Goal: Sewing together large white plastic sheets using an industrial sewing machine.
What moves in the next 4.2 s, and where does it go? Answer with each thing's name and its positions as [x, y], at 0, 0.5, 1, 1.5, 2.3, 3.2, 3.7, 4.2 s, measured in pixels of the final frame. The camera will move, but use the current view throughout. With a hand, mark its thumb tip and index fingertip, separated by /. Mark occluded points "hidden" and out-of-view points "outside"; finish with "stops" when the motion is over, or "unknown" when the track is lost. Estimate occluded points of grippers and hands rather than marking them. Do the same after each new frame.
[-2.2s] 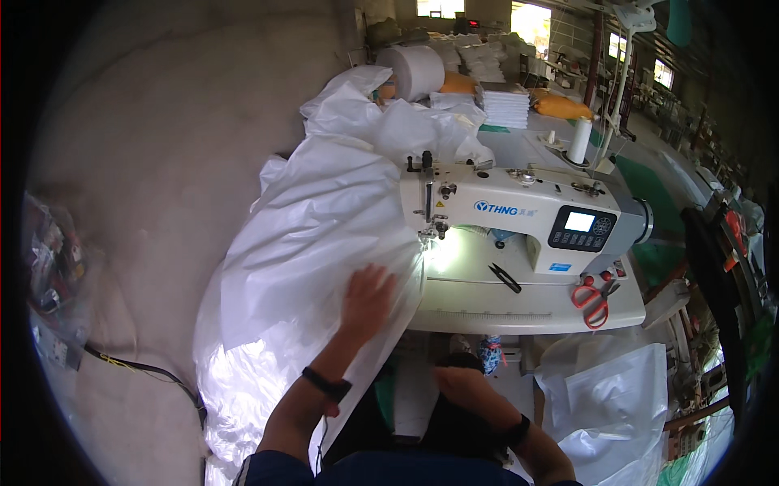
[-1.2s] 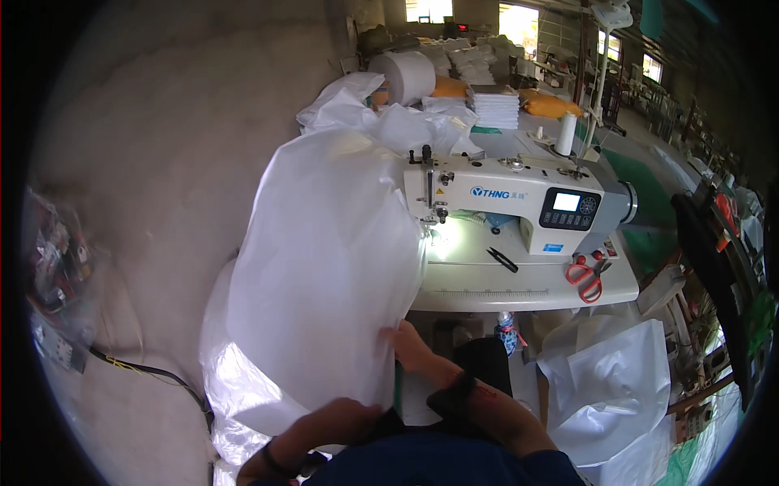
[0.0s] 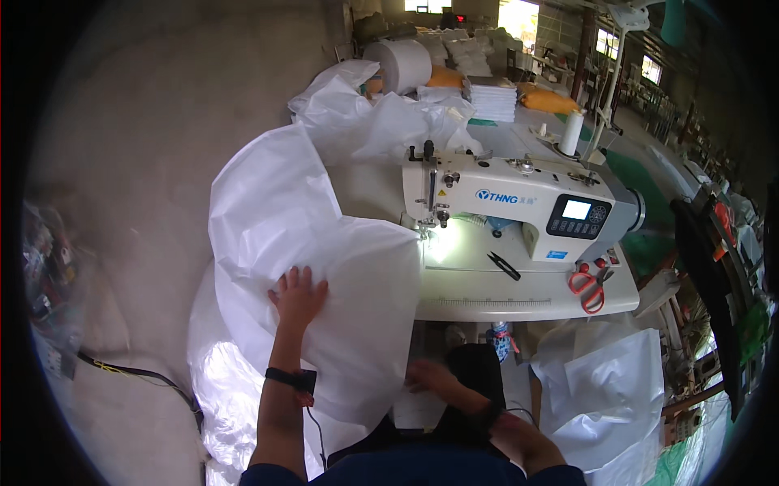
left hand: [323, 285]/[305, 269] [315, 255]/[305, 240] [371, 301]/[365, 276] [359, 254]/[362, 246] [355, 296]/[355, 290] [379, 359]/[375, 330] [369, 384]/[371, 379] [379, 345]/[367, 334]
right hand: [402, 375]/[395, 369] [361, 441]/[352, 436] [408, 361]/[409, 364] [404, 282]/[407, 268] [398, 355]/[400, 348] [390, 346]/[394, 346] [418, 355]/[420, 360] [399, 364]/[392, 367]

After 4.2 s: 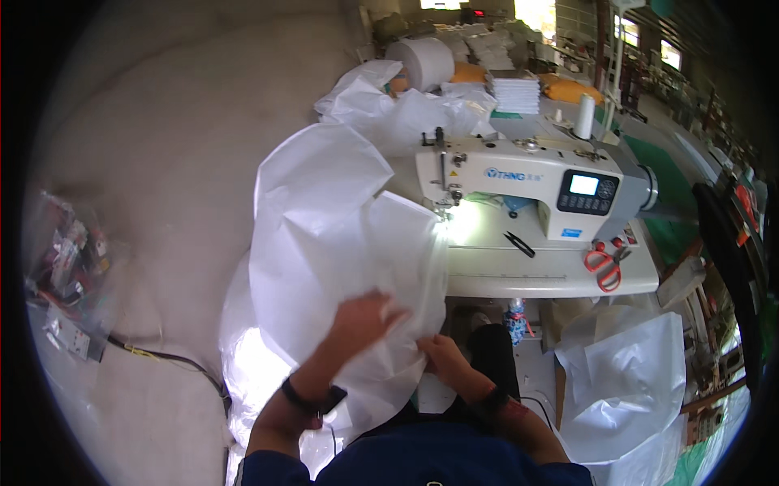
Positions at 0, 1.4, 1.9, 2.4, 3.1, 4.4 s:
left hand: [398, 317]/[387, 308] [410, 306]/[409, 299] [423, 327]/[413, 323] [431, 329]/[423, 330] [428, 338]/[421, 340] [442, 324]/[435, 325]
right hand: [419, 339]/[412, 343] [427, 321]/[430, 318] [430, 337]/[422, 339] [406, 378]/[399, 381] [446, 273]/[451, 274] [432, 321]/[432, 321]

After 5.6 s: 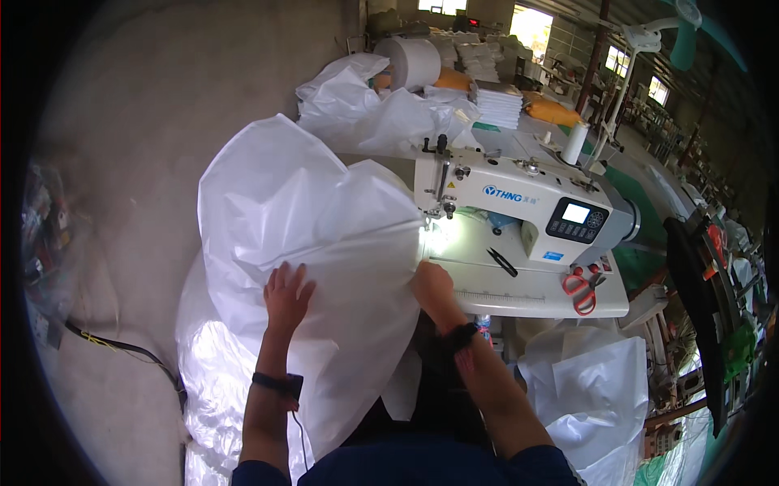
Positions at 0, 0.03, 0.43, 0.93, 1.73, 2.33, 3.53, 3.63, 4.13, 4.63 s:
large white plastic sheet: [316, 261] [316, 260] [321, 250] [319, 256] [316, 204] [304, 245] [301, 311] [302, 308] [300, 303] [314, 298]
left hand: [315, 288]/[307, 269] [315, 284]/[307, 264] [332, 246]/[324, 231] [336, 301]/[330, 283] [281, 235]/[283, 219] [301, 287]/[295, 258] [275, 282]/[278, 280] [275, 284]/[280, 283] [318, 357]/[308, 357] [340, 399]/[339, 388]
right hand: [422, 274]/[424, 272] [421, 271]/[423, 269] [423, 248]/[426, 247] [386, 369]/[379, 346] [345, 246]/[343, 228] [305, 319]/[296, 312] [356, 367]/[355, 374] [368, 298]/[364, 305] [292, 433]/[286, 443] [343, 448]/[342, 435]

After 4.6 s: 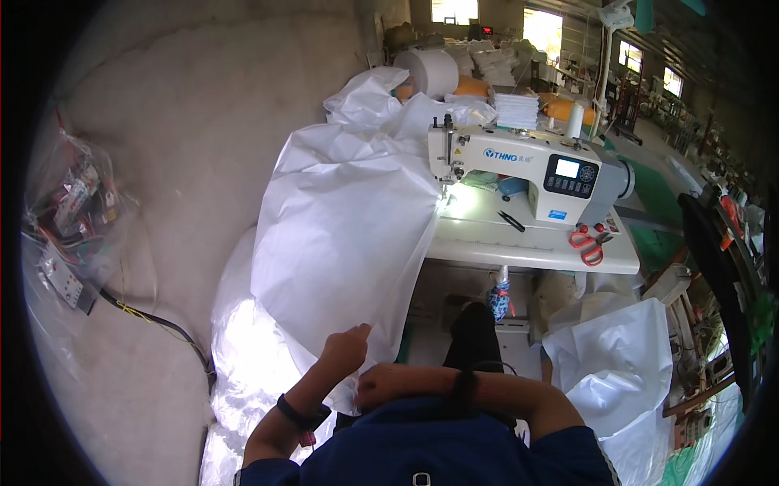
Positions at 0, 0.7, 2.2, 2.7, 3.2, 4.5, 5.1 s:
large white plastic sheet: [347, 249] [341, 238] [351, 232] [357, 222] [357, 222] [357, 215] [348, 223]
left hand: [365, 342]/[366, 333] [359, 342]/[358, 341] [420, 341]/[410, 348] [429, 313]/[424, 319] [407, 284]/[403, 282] [363, 207]/[357, 191] [356, 239]/[345, 225]
right hand: [364, 398]/[365, 387] [348, 377]/[349, 377] [439, 259]/[445, 240] [436, 260]/[447, 239] [432, 265]/[446, 241] [439, 223]/[448, 216] [410, 291]/[412, 284]

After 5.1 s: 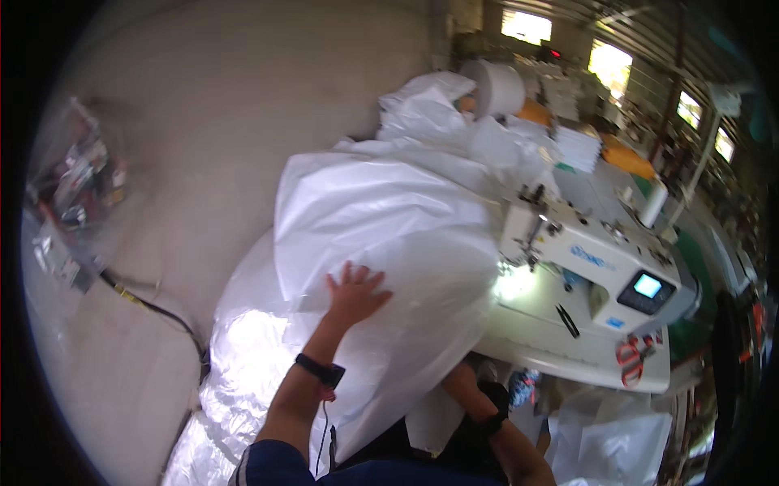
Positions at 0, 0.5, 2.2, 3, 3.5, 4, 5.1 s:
large white plastic sheet: [383, 273] [383, 233] [386, 302] [392, 292] [390, 287] [392, 280] [398, 260]
left hand: [389, 298]/[380, 275] [390, 239]/[396, 229] [394, 356]/[402, 347] [445, 411]/[437, 412] [479, 305]/[494, 298] [397, 303]/[393, 282] [424, 245]/[422, 225]
right hand: [435, 366]/[439, 356] [380, 286]/[378, 266] [433, 412]/[420, 414] [463, 370]/[460, 369] [471, 384]/[487, 358] [462, 384]/[480, 357] [487, 308]/[498, 292]

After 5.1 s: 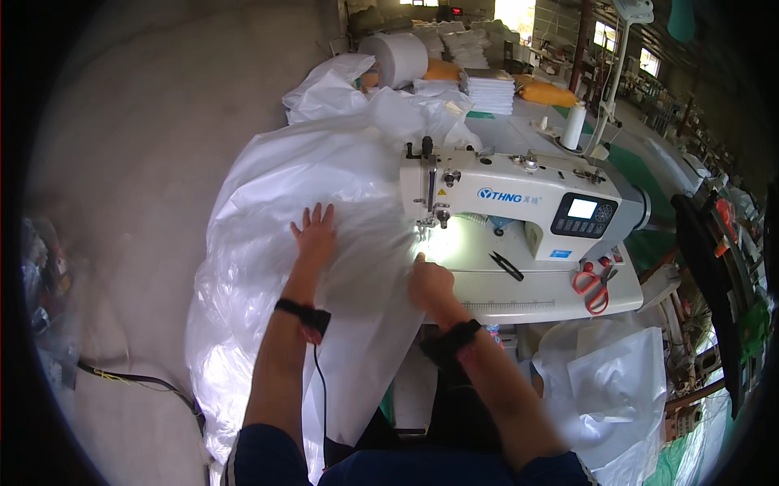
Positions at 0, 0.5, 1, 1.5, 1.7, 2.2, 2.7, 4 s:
large white plastic sheet: [316, 255] [318, 298] [318, 295] [322, 287] [322, 288] [324, 282] [322, 311] [304, 343]
left hand: [339, 232]/[331, 213] [406, 437]/[399, 429] [348, 323]/[346, 320] [333, 318]/[324, 301] [298, 305]/[286, 284] [290, 257]/[284, 242] [370, 367]/[359, 356] [242, 354]/[266, 343]
right hand: [419, 276]/[426, 256] [416, 396]/[414, 393] [446, 364]/[451, 352] [415, 353]/[415, 363] [447, 434]/[442, 434] [405, 399]/[399, 397] [434, 414]/[427, 402] [455, 426]/[441, 422]

